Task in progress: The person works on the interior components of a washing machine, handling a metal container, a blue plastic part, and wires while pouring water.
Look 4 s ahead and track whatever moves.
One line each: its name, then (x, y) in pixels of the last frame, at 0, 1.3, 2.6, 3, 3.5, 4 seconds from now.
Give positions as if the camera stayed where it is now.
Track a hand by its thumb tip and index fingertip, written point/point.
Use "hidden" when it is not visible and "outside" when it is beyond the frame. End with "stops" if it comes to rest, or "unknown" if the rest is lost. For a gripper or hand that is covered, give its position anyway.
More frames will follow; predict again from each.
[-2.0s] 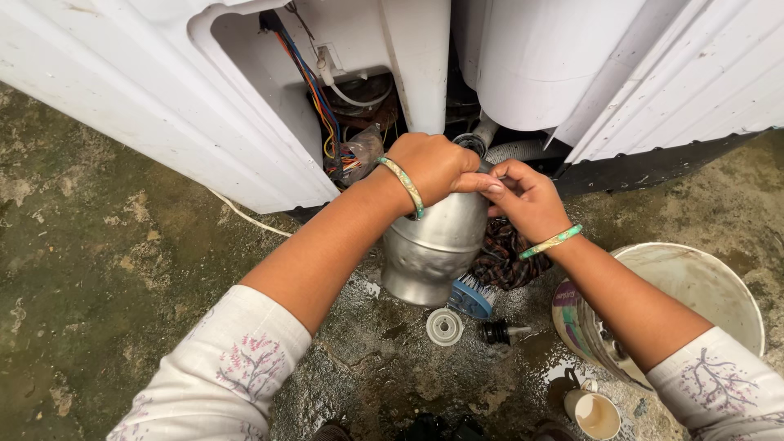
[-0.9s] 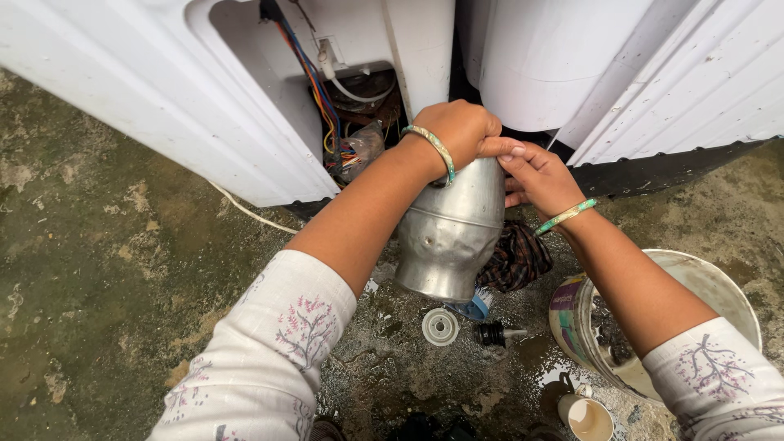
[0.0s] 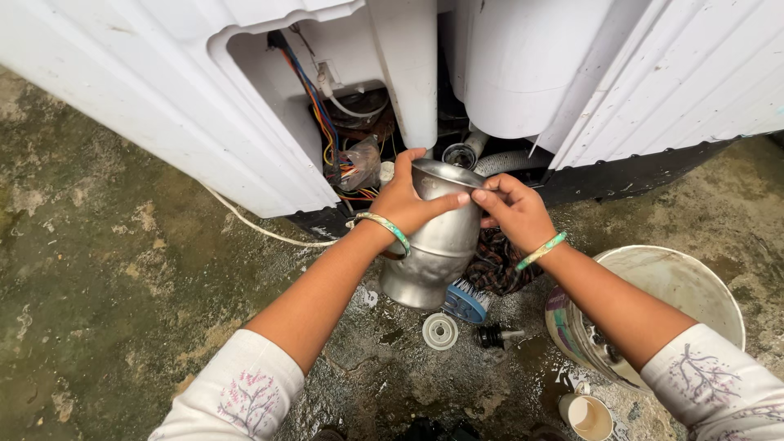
steel jug: (434, 238) (443, 237) (364, 270) (360, 272) (349, 272) (349, 272)
left hand: (464, 202)/(418, 149) (453, 224)/(416, 201) (356, 310)/(337, 286) (348, 313)/(342, 279) (458, 196)/(445, 161) (468, 181)/(440, 146)
right hand: (481, 194)/(480, 194) (478, 218)/(485, 212) (389, 300)/(394, 279) (400, 296)/(390, 277) (489, 202)/(483, 178) (499, 207)/(472, 172)

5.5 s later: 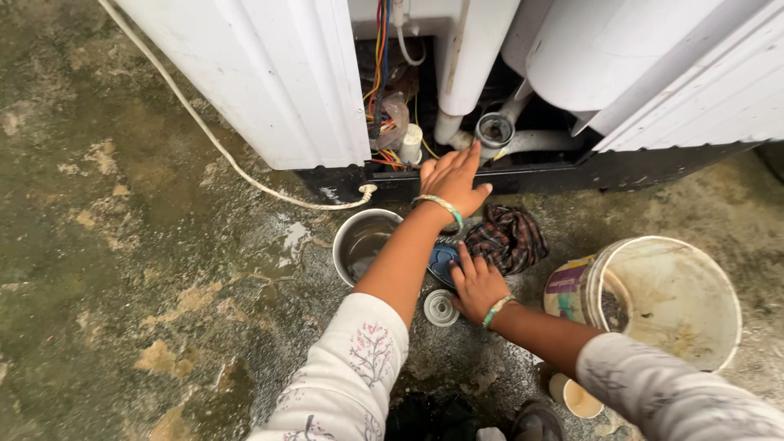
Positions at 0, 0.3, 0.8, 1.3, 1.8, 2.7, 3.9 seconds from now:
blue scrub brush: (445, 262) (473, 244) (513, 132) (502, 132) (523, 137) (503, 129) (517, 140)
left hand: (489, 188)/(472, 139) (488, 139)/(466, 135) (450, 108)/(469, 122) (462, 112)/(474, 117) stops
right hand: (456, 303)/(457, 261) (476, 268)/(493, 233) (506, 156)/(515, 122) (499, 165)/(501, 129) (509, 171)/(515, 131) (492, 162)/(500, 125) (510, 173)/(519, 132)

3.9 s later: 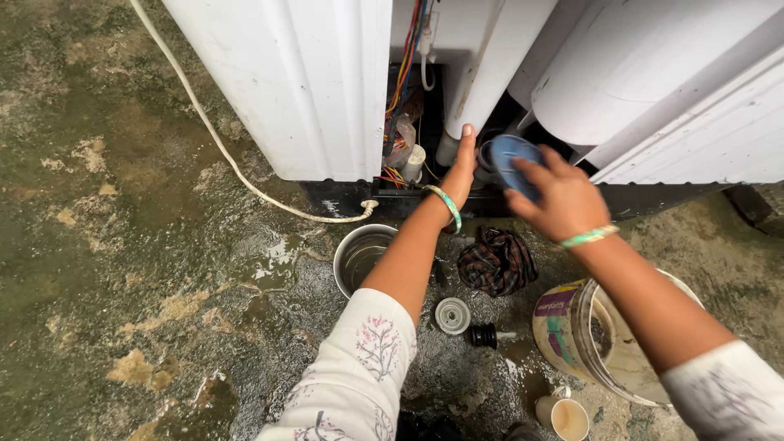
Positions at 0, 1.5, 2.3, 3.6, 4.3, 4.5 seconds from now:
steel jug: (365, 258) (365, 258) (365, 258) (482, 282) (484, 232) (484, 226)
blue scrub brush: (517, 165) (506, 154) (475, 301) stops
left hand: (467, 132)/(473, 142) (468, 136)/(468, 147) (467, 140)/(473, 146) (519, 171)/(503, 173) (512, 140)/(487, 157) (508, 137)/(492, 155)
right hand: (511, 196)/(521, 158) (497, 180)/(512, 146) (507, 242)/(502, 239) (507, 255)/(514, 250) (535, 179)/(528, 189) (537, 169)/(529, 183)

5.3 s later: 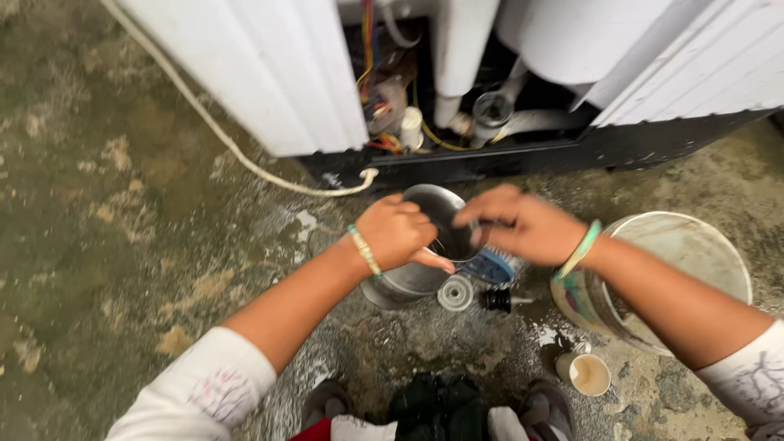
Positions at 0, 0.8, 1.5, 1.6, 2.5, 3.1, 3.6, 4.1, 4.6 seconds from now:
steel jug: (419, 247) (412, 244) (395, 249) (394, 249) stops
dark checked cloth: (516, 227) (516, 227) (516, 227) (516, 227) (516, 227) (515, 220) (534, 185) (522, 151) (510, 175)
left hand: (446, 272)/(411, 244) (418, 279)/(391, 253) (381, 304)/(363, 273) (379, 306)/(361, 274) (491, 122)/(491, 112) (494, 209)/(490, 196) (521, 209)/(508, 171) (496, 160)/(498, 137) (485, 152)/(481, 118)
right hand: (476, 245)/(461, 228) (438, 198)/(458, 197) (460, 137)/(484, 101) (479, 144)/(498, 109) (531, 195)/(525, 180) (523, 229)/(541, 208) (564, 173)/(564, 175) (527, 132)/(533, 95) (511, 138)/(499, 117)

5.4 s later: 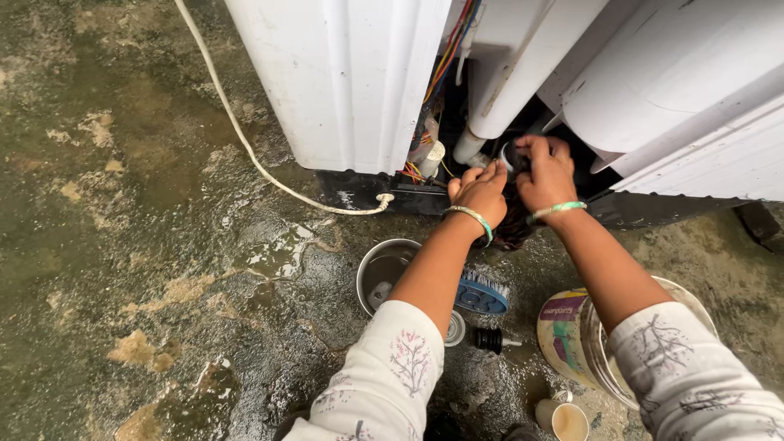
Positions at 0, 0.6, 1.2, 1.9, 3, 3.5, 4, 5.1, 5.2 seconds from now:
dark checked cloth: (514, 214) (515, 213) (512, 220) (513, 213) (513, 215) (514, 209) (527, 202) (517, 217) (513, 220)
left hand: (493, 198)/(501, 165) (495, 197)/(501, 161) (496, 197)/(500, 156) (495, 197)/(502, 157) (497, 198)/(507, 170) (497, 196)/(509, 171) (508, 187)/(505, 152) (505, 169)/(506, 140) (506, 170)/(505, 141)
right hand: (524, 174)/(520, 144) (539, 166)/(534, 149) (524, 149)/(523, 139) (507, 155)/(503, 148) (505, 140)/(504, 137) (502, 144)/(503, 137) (535, 158)/(541, 151) (531, 163)/(526, 147) (528, 162)/(520, 146)

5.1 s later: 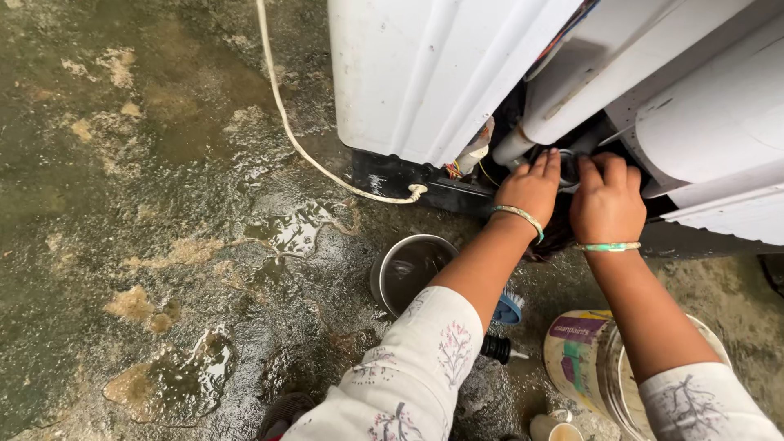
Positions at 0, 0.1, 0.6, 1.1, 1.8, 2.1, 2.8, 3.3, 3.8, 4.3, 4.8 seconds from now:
dark checked cloth: (557, 230) (553, 233) (564, 232) (568, 227) (573, 219) (566, 225) (571, 225) (577, 214) stops
right hand: (583, 177)/(581, 160) (580, 175)/(574, 158) (598, 186)/(600, 172) (588, 187)/(575, 173) (585, 182)/(590, 173) (568, 163)/(583, 164) (579, 192)/(566, 176) (579, 190)/(561, 171) (597, 181)/(611, 159) (583, 193)/(570, 168) (573, 177)/(586, 156)

